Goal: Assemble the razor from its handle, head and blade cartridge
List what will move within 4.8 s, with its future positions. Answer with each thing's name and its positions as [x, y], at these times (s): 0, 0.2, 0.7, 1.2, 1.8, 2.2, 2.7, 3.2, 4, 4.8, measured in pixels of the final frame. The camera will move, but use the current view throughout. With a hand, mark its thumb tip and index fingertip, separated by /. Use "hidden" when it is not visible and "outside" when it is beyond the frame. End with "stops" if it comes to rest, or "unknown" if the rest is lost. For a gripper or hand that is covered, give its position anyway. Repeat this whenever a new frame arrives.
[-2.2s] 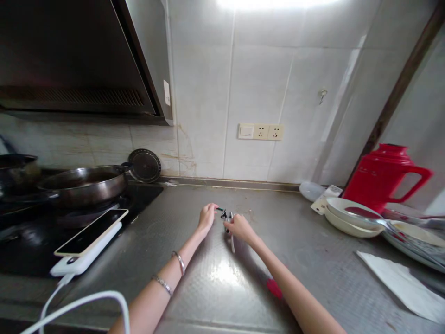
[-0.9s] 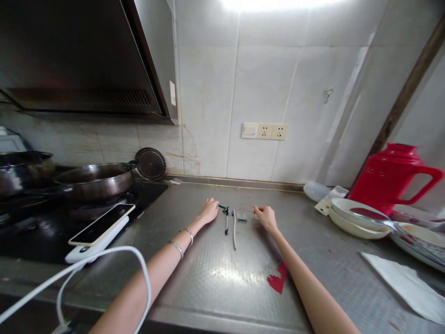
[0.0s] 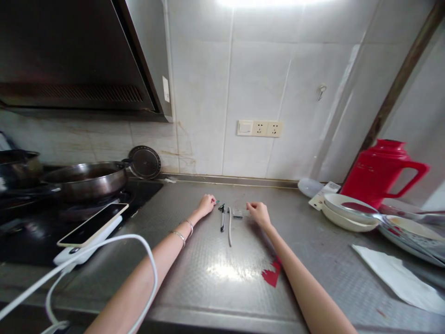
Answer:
black and silver razor handle: [222, 218] [222, 218] [222, 218] [222, 218] [222, 218] [222, 218] [223, 217] [223, 211] [260, 202] [281, 221]
green blade cartridge: [217, 202] [220, 196] [229, 205] [229, 208] [238, 213] [237, 214] [238, 214] hidden hidden hidden
left hand: [215, 202]/[217, 203] [218, 198]/[219, 199] [230, 206]/[230, 207] [228, 207]/[229, 210] [223, 211]/[219, 218] [228, 213]/[219, 221] [227, 218]/[221, 220] [225, 214]/[222, 219] [233, 213]/[226, 216] [231, 223]/[228, 227]
right hand: [248, 203]/[247, 211] [245, 203]/[243, 206] [233, 207]/[231, 206] [232, 210]/[229, 209] [243, 214]/[242, 213] [242, 215]/[241, 214] [243, 210]/[242, 211] [237, 205]/[236, 209] [258, 200]/[258, 203] [281, 220]/[282, 222]

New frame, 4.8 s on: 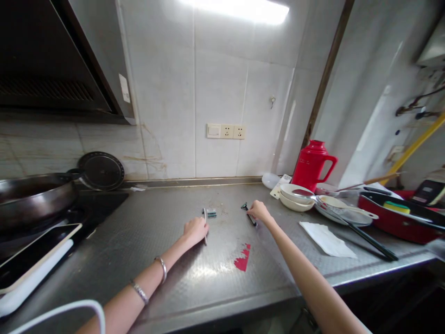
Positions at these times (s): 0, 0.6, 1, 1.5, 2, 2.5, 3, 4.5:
white toothbrush: [205, 226] [212, 217] [222, 215] [259, 211] [259, 218] stops
clear blade cartridge case: [211, 212] hidden hidden hidden [212, 211] [212, 211] [218, 210] [264, 212]
left hand: [206, 224]/[203, 228] [211, 218]/[209, 220] [222, 214]/[219, 215] [218, 208]/[218, 207] [211, 216]/[213, 206] [211, 217]/[213, 208] [217, 216]/[219, 200] [199, 216]/[201, 211]
right hand: [249, 213]/[250, 215] [212, 206]/[215, 204] [218, 207]/[219, 208] [255, 205]/[256, 207] [257, 213]/[257, 214] [257, 213]/[257, 211] [245, 208]/[240, 201] [270, 217]/[262, 209]

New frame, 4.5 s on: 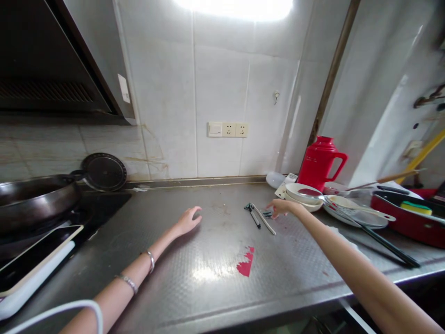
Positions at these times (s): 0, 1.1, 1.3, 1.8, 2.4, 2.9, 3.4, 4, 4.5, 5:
black and silver razor handle: [253, 216] [253, 216] [253, 216] [253, 216] [253, 216] [253, 216] [253, 216] [253, 216] [252, 214] [243, 210]
left hand: [200, 217]/[203, 211] [192, 219]/[194, 217] [191, 218]/[193, 216] [181, 218]/[184, 213] [182, 220]/[184, 216] [182, 220]/[184, 216] [182, 220]/[184, 216] [182, 220]/[184, 215] [182, 219]/[184, 215] [193, 214]/[194, 210]
right hand: [275, 218]/[266, 209] [273, 211]/[267, 202] [258, 203]/[256, 199] [227, 214]/[225, 208] [229, 218]/[229, 215] [229, 218]/[229, 218] [229, 219]/[229, 217] [258, 212]/[257, 216] [259, 221]/[257, 220] [247, 216]/[246, 215]

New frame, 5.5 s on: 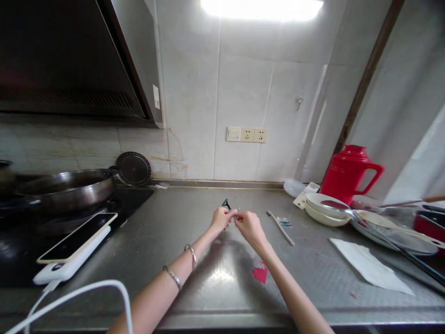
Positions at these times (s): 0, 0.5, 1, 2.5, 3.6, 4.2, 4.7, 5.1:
black and silver razor handle: [229, 210] [218, 217] [210, 222] stops
white toothbrush: [281, 228] [281, 228] [281, 228] [280, 227] [220, 224] stops
left hand: [236, 210]/[233, 221] [220, 215]/[219, 221] [210, 220]/[210, 222] [211, 225]/[208, 229] [214, 224]/[210, 227] [211, 219]/[209, 226] [201, 209]/[200, 220] [201, 210]/[200, 220]
right hand: [238, 220]/[234, 222] [236, 220]/[236, 225] [241, 224]/[238, 229] [279, 227]/[282, 232] [219, 222]/[222, 224] [245, 215]/[241, 209] [293, 228]/[284, 215] [292, 228]/[283, 215]

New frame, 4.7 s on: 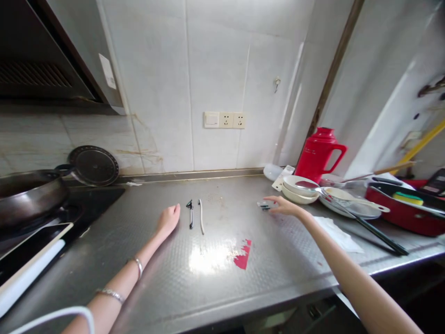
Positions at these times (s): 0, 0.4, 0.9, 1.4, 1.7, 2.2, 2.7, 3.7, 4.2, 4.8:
clear blade cartridge case: [264, 205] [265, 205] [256, 205] [213, 209] stops
left hand: [179, 205]/[180, 216] [179, 205]/[179, 217] [180, 206]/[180, 217] [179, 206]/[180, 216] [179, 207]/[181, 216] [179, 207]/[181, 216] [179, 207]/[181, 216] [165, 212]/[164, 207] [165, 212]/[164, 206] [184, 207]/[182, 210]
right hand: [272, 211]/[264, 199] [270, 211]/[263, 200] [259, 208]/[254, 198] [217, 212]/[212, 202] [214, 212]/[209, 202] [214, 212]/[208, 201] [216, 210]/[212, 198] [240, 203]/[238, 202] stops

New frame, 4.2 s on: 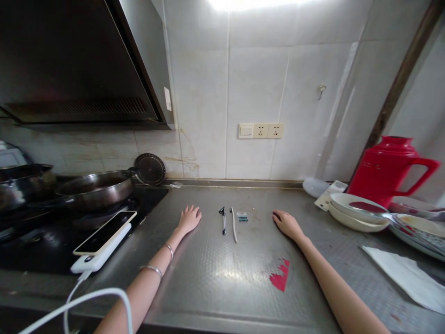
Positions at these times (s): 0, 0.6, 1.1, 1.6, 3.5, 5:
black and silver razor handle: [224, 221] [224, 221] [225, 222] [222, 217] hidden [226, 210]
left hand: [200, 213]/[199, 208] [218, 211]/[216, 214] [227, 216]/[223, 215] [224, 210]/[222, 216] unknown
right hand: [275, 216]/[272, 214] [275, 216]/[272, 215] [275, 216]/[272, 214] [275, 215]/[273, 215] [275, 216]/[273, 214] [232, 204]/[229, 206]

